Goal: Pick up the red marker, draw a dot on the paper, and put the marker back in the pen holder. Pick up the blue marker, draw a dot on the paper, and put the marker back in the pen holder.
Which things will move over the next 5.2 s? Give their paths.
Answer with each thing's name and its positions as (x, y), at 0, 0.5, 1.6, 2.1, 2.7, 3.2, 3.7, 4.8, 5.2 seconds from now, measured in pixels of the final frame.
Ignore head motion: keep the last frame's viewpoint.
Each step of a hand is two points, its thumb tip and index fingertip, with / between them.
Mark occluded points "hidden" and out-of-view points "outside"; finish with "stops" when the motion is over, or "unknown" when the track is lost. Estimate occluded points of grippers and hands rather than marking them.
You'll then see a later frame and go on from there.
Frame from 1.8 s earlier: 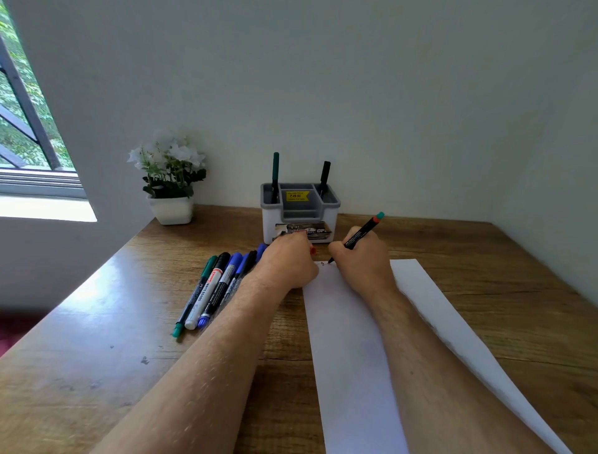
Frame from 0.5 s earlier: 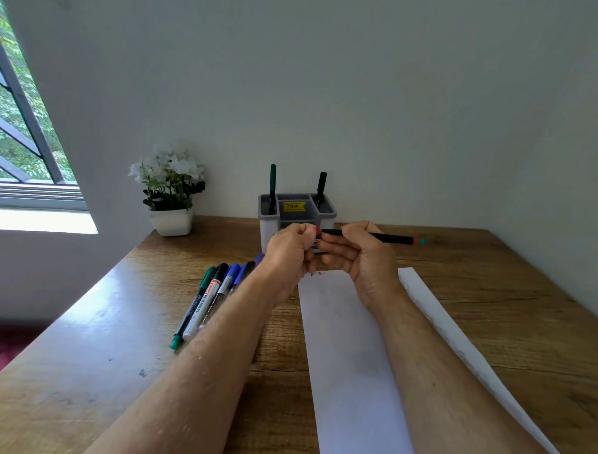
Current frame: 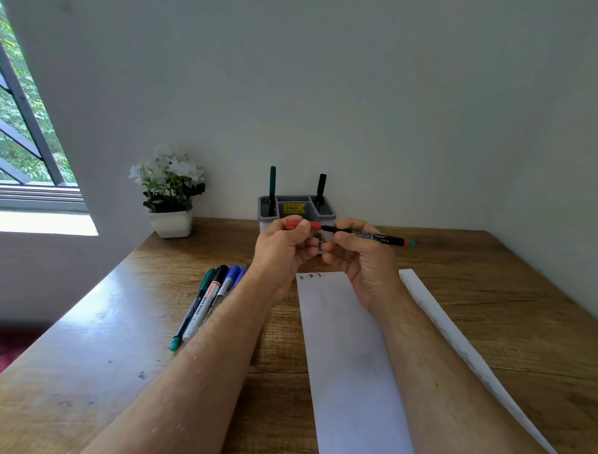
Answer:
black marker with red cap: (353, 234) (336, 233) (314, 237) (317, 234) (280, 170) (273, 186) (273, 192) stops
black marker with blue cap: hidden hidden hidden hidden (255, 318) (255, 318) (255, 318) (262, 323) (265, 324)
left hand: (305, 224)/(307, 219) (294, 223)/(297, 215) (290, 217)/(284, 211) (312, 222)/(292, 199) (281, 162)/(264, 121) (277, 189)/(272, 157) (281, 189)/(261, 160) (273, 284)/(261, 267) (286, 287)/(272, 273)
right hand: (334, 236)/(335, 225) (345, 227)/(338, 231) (320, 238)/(318, 242) (324, 235)/(319, 244) (351, 222)/(333, 241) (353, 221)/(331, 239) (349, 221)/(330, 241) (331, 223)/(321, 247) (329, 224)/(320, 248)

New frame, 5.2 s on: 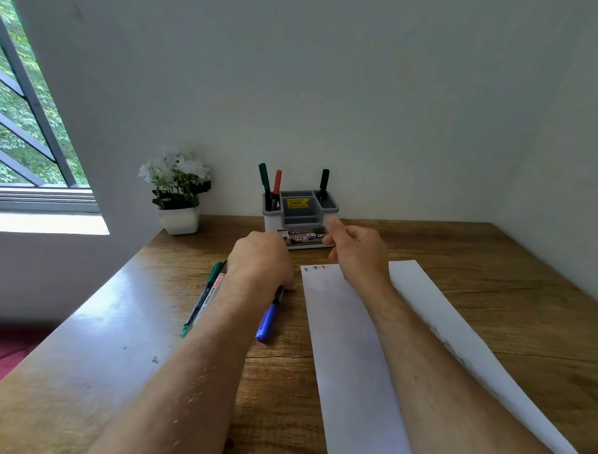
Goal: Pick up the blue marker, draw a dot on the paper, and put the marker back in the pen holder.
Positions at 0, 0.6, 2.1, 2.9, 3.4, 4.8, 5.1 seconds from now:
black marker with blue cap: (271, 314) (318, 238) (333, 220) (362, 231) (357, 240) stops
left hand: (291, 279)/(277, 265) (311, 232)/(313, 236) (311, 195)/(317, 202) (308, 215)/(318, 201) (323, 262)/(317, 242) (320, 269)/(320, 253) (320, 269)/(319, 253)
right hand: (332, 215)/(324, 240) (312, 243)/(303, 218) (327, 214)/(326, 223) (367, 216)/(355, 202) (344, 238)/(338, 247) (338, 249)/(346, 255) (338, 249)/(345, 256)

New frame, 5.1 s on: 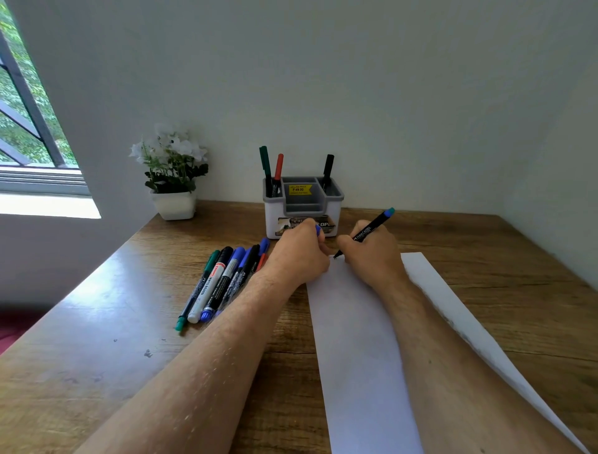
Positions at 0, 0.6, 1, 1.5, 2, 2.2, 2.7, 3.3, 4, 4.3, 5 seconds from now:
black marker with blue cap: (364, 233) (378, 227) (386, 221) (383, 226) (387, 225) (385, 223) (383, 222) (355, 219) (333, 216) (333, 217) (326, 146)
left hand: (322, 259)/(322, 243) (333, 232)/(331, 236) (307, 207)/(320, 221) (302, 253)/(324, 234) (313, 227)/(316, 220) (318, 216)/(321, 212) (322, 212)/(316, 197) (321, 216)/(311, 203) (298, 201)/(294, 196) (303, 203)/(297, 195) (326, 141)/(318, 89)
right hand: (342, 239)/(349, 246) (352, 227)/(354, 233) (357, 212)/(349, 216) (357, 218)/(351, 225) (360, 215)/(354, 219) (355, 212)/(351, 214) (353, 212)/(343, 215) (349, 217)/(337, 209) (347, 215)/(342, 219) (350, 216)/(344, 227) (363, 205)/(350, 221)

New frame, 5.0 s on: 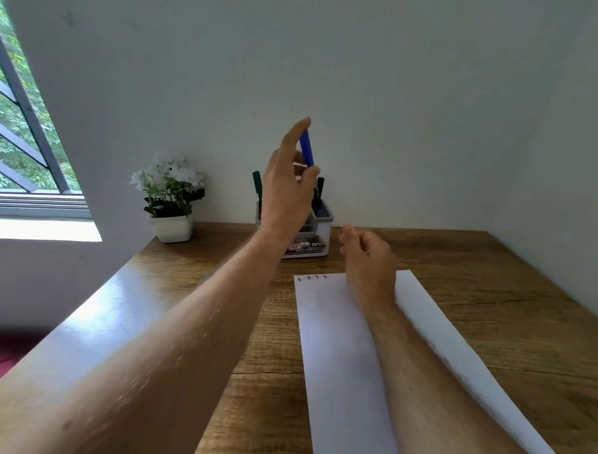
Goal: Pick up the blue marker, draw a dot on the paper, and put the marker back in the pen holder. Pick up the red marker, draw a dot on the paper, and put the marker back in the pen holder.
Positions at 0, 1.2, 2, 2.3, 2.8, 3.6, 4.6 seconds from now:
black marker with blue cap: (311, 173) (311, 201) stops
black marker with red cap: hidden hidden hidden (286, 296) (321, 254) (328, 236) (375, 233)
left hand: (313, 168)/(303, 121) (306, 203)/(296, 195) (273, 269)/(268, 260) (300, 241)/(294, 237) (302, 221)/(305, 206) (306, 209)/(310, 206) (317, 257)/(315, 250)
right hand: (349, 226)/(339, 242) (340, 225)/(334, 245) (332, 224)/(326, 250) (326, 231)/(316, 247) (315, 236)/(305, 246) (321, 225)/(325, 247) (359, 231)/(351, 239)

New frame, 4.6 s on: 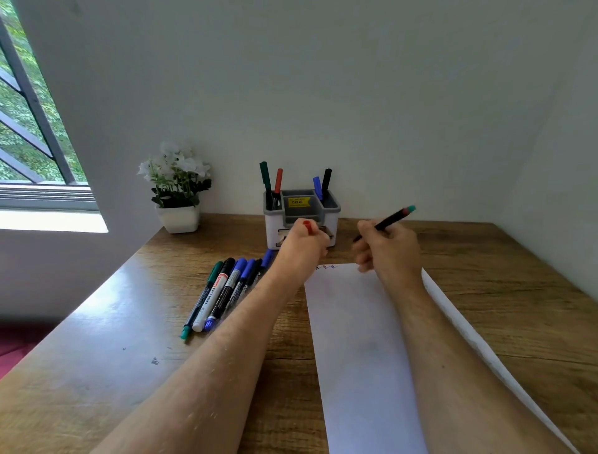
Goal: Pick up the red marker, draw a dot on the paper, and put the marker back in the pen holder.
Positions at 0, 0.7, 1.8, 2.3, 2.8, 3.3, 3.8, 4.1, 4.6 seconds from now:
black marker with red cap: (384, 224) (374, 242) (371, 244) (385, 239) (384, 228) (371, 228) (363, 225) (355, 222) (331, 225)
left hand: (325, 248)/(323, 240) (326, 274)/(327, 254) (326, 273)/(329, 256) (322, 236)/(326, 242) (326, 224)/(330, 219) (331, 230)/(333, 218) (317, 218)/(313, 216) (303, 211)/(308, 210) (289, 207)/(289, 204)
right hand: (367, 222)/(359, 230) (349, 249)/(352, 253) (348, 251)/(355, 257) (357, 240)/(361, 246) (353, 216)/(347, 221) (354, 219)/(349, 223) (344, 219)/(352, 217) (364, 214)/(338, 213) (340, 228)/(340, 225)

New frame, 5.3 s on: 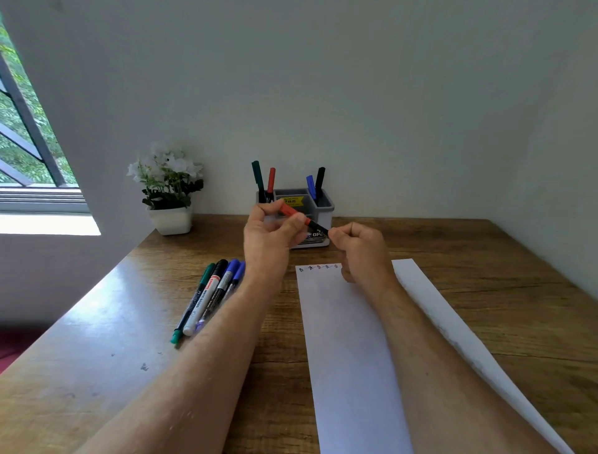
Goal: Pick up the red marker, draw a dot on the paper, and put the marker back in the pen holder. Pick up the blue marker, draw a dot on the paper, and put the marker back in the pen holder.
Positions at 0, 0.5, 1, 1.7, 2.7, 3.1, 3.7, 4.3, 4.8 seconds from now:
black marker with red cap: (318, 228) (282, 182) (271, 176) (266, 190) stops
black marker with blue cap: (250, 281) (250, 281) (250, 281) (250, 281) (250, 281) (290, 259) (319, 225) (324, 221) (324, 227)
left hand: (298, 217)/(286, 203) (283, 177)/(271, 136) (271, 172)/(272, 136) (278, 188)/(267, 177) (290, 269)/(268, 263) (291, 257)/(271, 253) (321, 189)/(327, 201) (311, 196)/(320, 203) (311, 198)/(314, 205)
right hand: (333, 229)/(328, 240) (334, 224)/(331, 231) (329, 223)/(327, 232) (329, 223)/(328, 234) (330, 223)/(330, 230) (330, 222)/(330, 229) (323, 220)/(313, 229) (322, 215)/(315, 216) (319, 215)/(320, 218)

